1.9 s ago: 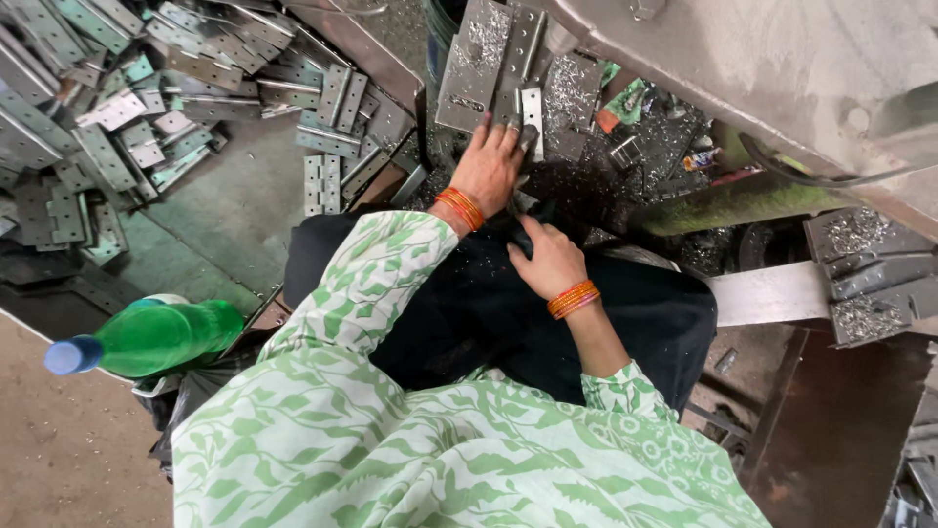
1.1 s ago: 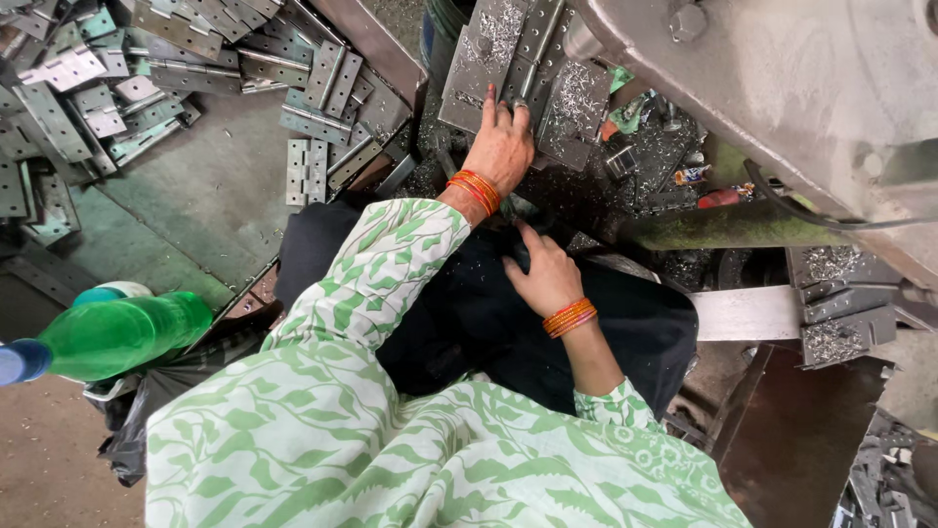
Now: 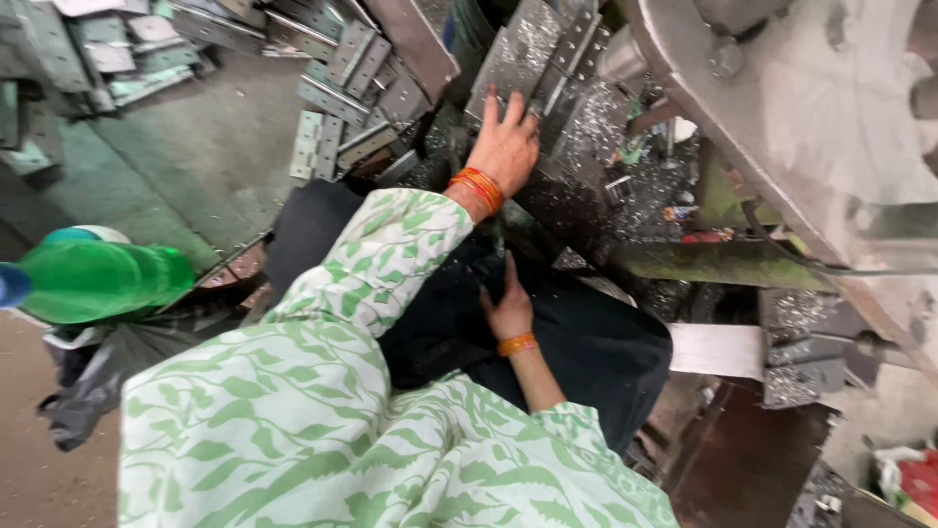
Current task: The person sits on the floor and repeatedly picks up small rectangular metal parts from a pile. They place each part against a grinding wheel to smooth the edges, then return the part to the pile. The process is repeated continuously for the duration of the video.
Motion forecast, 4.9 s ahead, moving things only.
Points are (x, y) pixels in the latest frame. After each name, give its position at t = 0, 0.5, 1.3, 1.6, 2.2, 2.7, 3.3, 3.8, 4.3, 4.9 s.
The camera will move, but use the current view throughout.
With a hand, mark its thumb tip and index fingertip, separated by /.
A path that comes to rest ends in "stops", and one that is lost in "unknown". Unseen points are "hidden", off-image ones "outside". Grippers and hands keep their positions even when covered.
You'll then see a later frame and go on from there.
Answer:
steel butt hinge: (554, 94) (555, 85) (555, 70) (561, 72) (566, 61) (546, 112) (544, 158) (561, 143) (542, 131) (545, 97)
bent metal lever with cloth-wrapped handle: (495, 273) (491, 276) (511, 251) (493, 273) (486, 274) (518, 256) (535, 268) (535, 268) (535, 268) (502, 263)
left hand: (521, 147)/(518, 132) (525, 129)/(527, 114) (532, 115)/(528, 97) (529, 122)/(523, 109) (532, 108)/(534, 89) (516, 157)/(515, 140) (523, 167)/(534, 145) (508, 115)/(518, 81) (526, 167)/(522, 149) (525, 143)/(523, 128)
right hand: (475, 288)/(505, 247) (482, 286)/(507, 243) (503, 269)/(524, 229) (476, 293)/(505, 250) (474, 289)/(500, 247) (501, 268)/(524, 229) (525, 246)/(549, 211) (577, 175)/(583, 161) (533, 243)/(545, 211) (490, 281)/(517, 239)

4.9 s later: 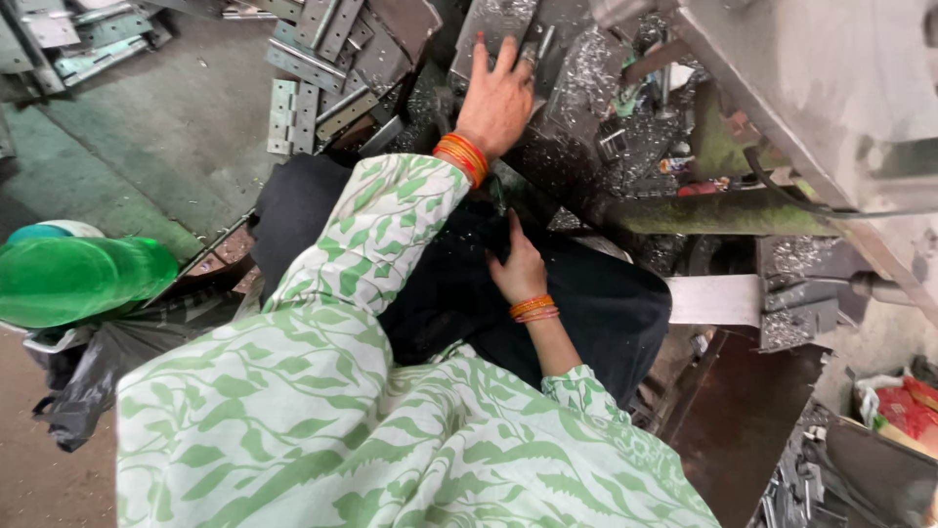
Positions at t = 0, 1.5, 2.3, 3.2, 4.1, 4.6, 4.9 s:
steel butt hinge: (541, 56) (545, 64) (535, 59) (550, 46) (551, 19) stops
bent metal lever with cloth-wrapped handle: (500, 236) (521, 226) (512, 225) (495, 245) (509, 227) (486, 246) (513, 202)
left hand: (520, 108)/(518, 91) (526, 112)/(518, 93) (522, 115)/(512, 100) (522, 88)/(521, 71) (522, 86)/(521, 67) (522, 83)/(523, 64) (434, 64)/(422, 44)
right hand: (488, 255)/(515, 210) (507, 242)/(530, 201) (503, 244)/(524, 200) (478, 259)/(505, 213) (497, 245)/(519, 201) (477, 265)/(504, 217) (504, 222)/(521, 186)

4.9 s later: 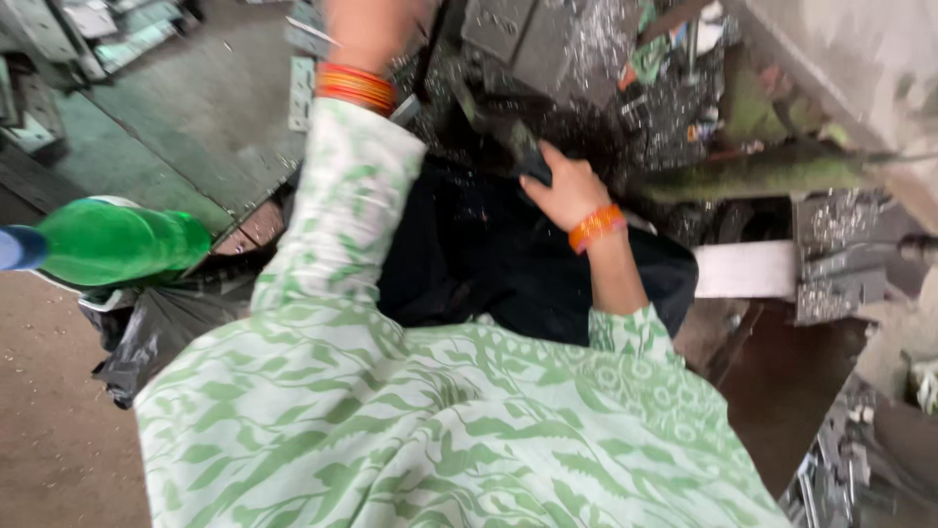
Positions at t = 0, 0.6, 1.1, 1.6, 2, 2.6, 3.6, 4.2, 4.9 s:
steel butt hinge: (303, 94) (326, 101) (285, 2) outside outside outside outside outside (555, 12)
bent metal lever with cloth-wrapped handle: (533, 163) (535, 168) (540, 153) (550, 142) (547, 144) (526, 185) (506, 204) (499, 210) (532, 174)
left hand: (447, 20)/outside (309, 127)/(275, 98) (276, 38)/outside (539, 80)/(552, 63) (529, 60)/(526, 37) (534, 45)/(530, 28) (536, 22)/(531, 7) (545, 28)/(543, 1) (517, 90)/(516, 71)
right hand: (525, 184)/(542, 146) (524, 184)/(542, 145) (522, 173)/(541, 132) (527, 163)/(546, 128) (527, 165)/(546, 127) (512, 206)/(538, 154) (495, 221)/(520, 177) (492, 229)/(517, 188) (518, 193)/(543, 149)

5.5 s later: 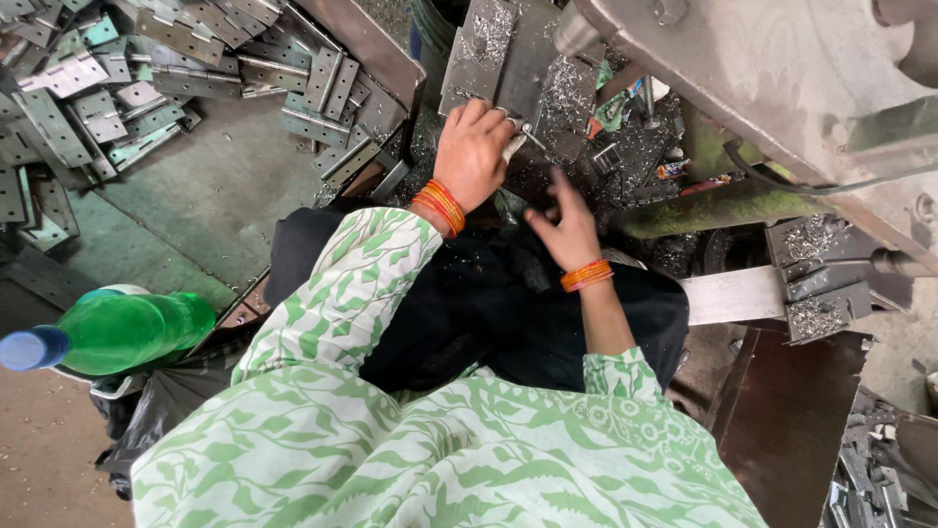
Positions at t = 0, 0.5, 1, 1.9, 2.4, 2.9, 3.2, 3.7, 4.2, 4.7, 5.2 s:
steel butt hinge: (525, 136) (517, 123) (514, 102) (520, 80) (526, 64) (524, 57) (530, 52) stops
steel butt hinge: (315, 119) (315, 119) (315, 119) (315, 119) (315, 119) (315, 119) (315, 119) (315, 119) (315, 119) (308, 121) (288, 74)
bent metal lever with cloth-wrapped handle: (528, 261) (528, 261) (528, 261) (490, 273) (499, 264) (504, 253) (496, 267) (498, 263) (502, 256) (491, 248) (504, 243)
left hand: (504, 152)/(511, 129) (493, 106)/(494, 64) (502, 136)/(498, 124) (502, 127)/(499, 113) (509, 109)/(505, 101) (508, 118)/(500, 101) (514, 114)/(503, 100) (521, 110)/(506, 95) (467, 83)/(461, 56) (289, 126)/(270, 102) (296, 86)/(276, 37)
right hand: (530, 217)/(557, 172) (536, 163)/(542, 136) (510, 249)/(525, 204) (483, 291)/(504, 247) (493, 280)/(509, 234) (499, 268)/(512, 227) (491, 279)/(506, 233) (493, 279)/(508, 231) (499, 270)/(514, 228) (494, 258)/(503, 218) (499, 255)/(513, 215)

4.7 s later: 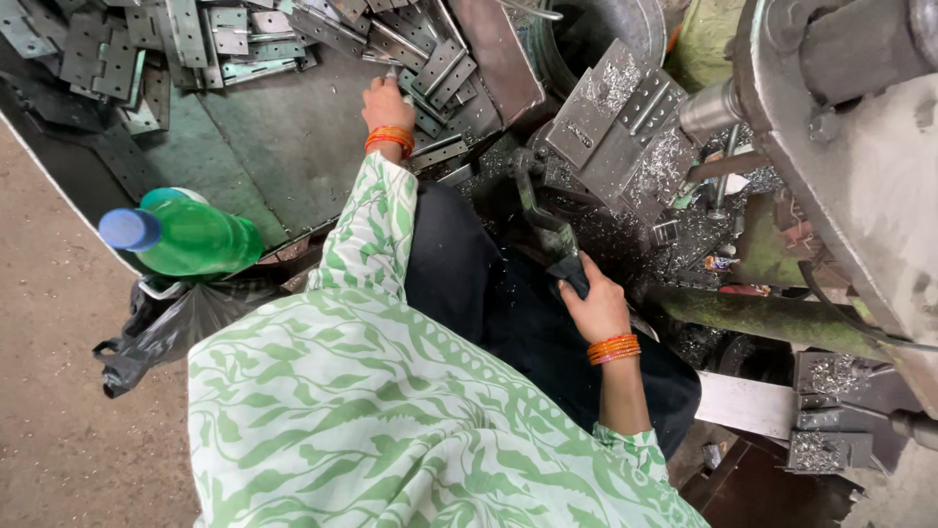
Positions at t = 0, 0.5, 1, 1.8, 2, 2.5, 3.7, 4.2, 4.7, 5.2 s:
steel butt hinge: (649, 107) (649, 107) (649, 107) (649, 107) (661, 98) (679, 82) hidden hidden hidden hidden
steel butt hinge: (419, 101) (443, 55) (612, 139) (633, 154) (630, 148) (645, 135) (650, 118) (648, 115) (656, 111) (624, 164)
bent metal lever with cloth-wrapped handle: (569, 273) (576, 273) (584, 264) (578, 267) (580, 268) (548, 292) (542, 297) (564, 286) (551, 293) (573, 278)
left hand: (402, 99)/(394, 73) (440, 68)/(443, 20) (586, 138)/(581, 97) (605, 209)/(614, 181) (590, 183)/(593, 168) (598, 174)/(604, 157) (613, 150)/(612, 140) (612, 156)/(615, 137) (609, 149)/(618, 129) (579, 204)/(580, 190)
right hand: (562, 283)/(581, 250) (564, 283)/(588, 251) (569, 277)/(593, 246) (566, 279)/(591, 246) (564, 280)/(595, 246) (535, 306)/(572, 272) (532, 309)/(566, 275) (549, 300)/(578, 265) (536, 303)/(570, 267) (558, 291)/(589, 256)

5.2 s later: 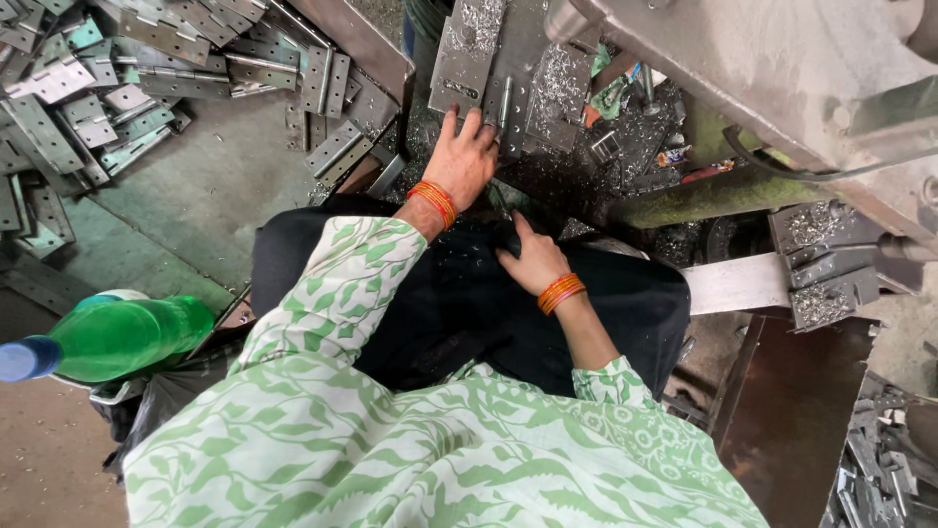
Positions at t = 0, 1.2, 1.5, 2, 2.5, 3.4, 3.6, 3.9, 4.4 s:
steel butt hinge: (504, 109) (514, 101) (509, 91) (510, 85) (510, 86) (508, 70) (510, 66) (509, 55) (517, 43)
bent metal lever with cloth-wrapped handle: (507, 236) (517, 230) (517, 230) (503, 247) (500, 258) (508, 240) (501, 247) (487, 256) (487, 262)
left hand: (485, 162)/(483, 148) (502, 129)/(494, 109) (493, 136)/(488, 123) (496, 126)/(487, 107) (491, 129)/(490, 108) (493, 119)/(488, 104) (495, 112)/(491, 96) (497, 105)/(494, 87) (496, 99)/(496, 83)
right hand: (499, 253)/(519, 208) (513, 159)/(513, 138) (507, 241)/(523, 199) (493, 263)/(513, 214) (491, 267)/(508, 227) (497, 258)/(513, 215) (492, 262)/(508, 220) (481, 270)/(499, 228) (480, 275)/(497, 232)

